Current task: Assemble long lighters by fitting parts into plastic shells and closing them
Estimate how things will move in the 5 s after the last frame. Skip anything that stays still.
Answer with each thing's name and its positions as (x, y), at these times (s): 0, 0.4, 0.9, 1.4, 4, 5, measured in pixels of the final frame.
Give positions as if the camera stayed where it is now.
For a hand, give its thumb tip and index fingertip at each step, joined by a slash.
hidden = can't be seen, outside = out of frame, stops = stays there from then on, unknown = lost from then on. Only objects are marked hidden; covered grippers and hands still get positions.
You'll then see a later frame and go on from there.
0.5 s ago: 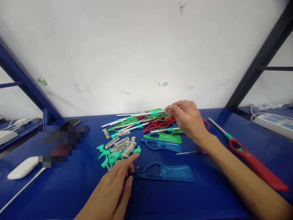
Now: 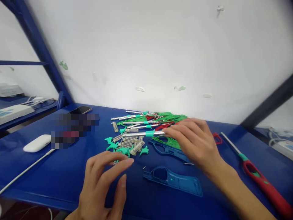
metal lighter nozzle tube with green collar and wires: (149, 133) (138, 165) (135, 167) (137, 169) (137, 174) (134, 171)
blue plastic lighter shell half: (169, 151) (169, 151) (169, 151) (169, 151) (171, 191) (170, 186)
blue plastic lighter shell half: (174, 181) (174, 181) (174, 181) (169, 165) stops
left hand: (116, 174)/(131, 162) (135, 173)/(144, 158) (133, 171)/(140, 161) (135, 173)/(140, 166) (135, 174)/(147, 167) (136, 169)/(152, 174)
right hand: (172, 131)/(164, 131) (156, 170)/(141, 166) (182, 146)/(176, 150) (172, 162)/(169, 160) (184, 197)/(177, 195) (187, 192)/(180, 195)

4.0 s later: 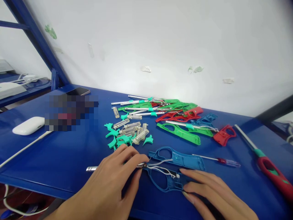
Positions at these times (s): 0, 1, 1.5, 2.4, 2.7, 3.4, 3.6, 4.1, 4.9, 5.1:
blue plastic lighter shell half: (175, 182) (194, 185) (193, 187) (187, 188) (188, 188) (190, 190) (193, 188) (195, 191) (192, 189) (192, 188)
left hand: (138, 166)/(151, 160) (139, 160)/(157, 166) (147, 170)/(152, 175) (139, 170)/(159, 171) (132, 170)/(162, 176) (137, 170)/(163, 176) (137, 170)/(162, 174) (137, 171)/(159, 176) (137, 170)/(159, 176) (140, 171)/(159, 175)
right hand: (193, 194)/(184, 189) (202, 193)/(188, 192) (200, 193)/(188, 194) (195, 194)/(180, 184) (201, 197)/(184, 189) (191, 184)/(182, 184) (192, 178)/(183, 180) (190, 187)/(183, 180) (193, 194)/(184, 191) (193, 193)/(181, 189)

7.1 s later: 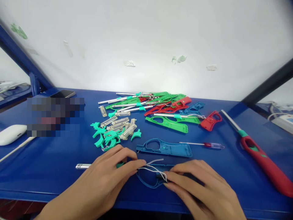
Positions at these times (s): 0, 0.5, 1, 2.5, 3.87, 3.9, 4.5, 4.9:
left hand: (127, 166)/(148, 165) (128, 166)/(146, 167) (128, 167)/(147, 166) (142, 179)/(151, 164) (132, 168)/(146, 166) (132, 168)/(146, 167) (132, 169)/(143, 173) (134, 168)/(144, 171)
right hand: (172, 179)/(165, 179) (174, 174)/(164, 178) (177, 175)/(163, 175) (166, 181)/(160, 166) (172, 183)/(163, 174) (173, 182)/(163, 175) (170, 183)/(164, 175) (168, 185)/(159, 165)

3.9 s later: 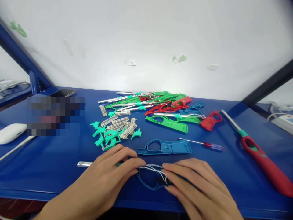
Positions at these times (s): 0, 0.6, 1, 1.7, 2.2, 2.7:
left hand: (133, 168)/(147, 167) (133, 168)/(143, 172) (135, 168)/(145, 171) (122, 166)/(148, 166) (119, 165)/(148, 164) (117, 165)/(149, 165)
right hand: (174, 182)/(164, 175) (171, 183)/(165, 175) (169, 185)/(160, 165) (173, 184)/(157, 173) (176, 181)/(159, 178) (174, 184)/(159, 180)

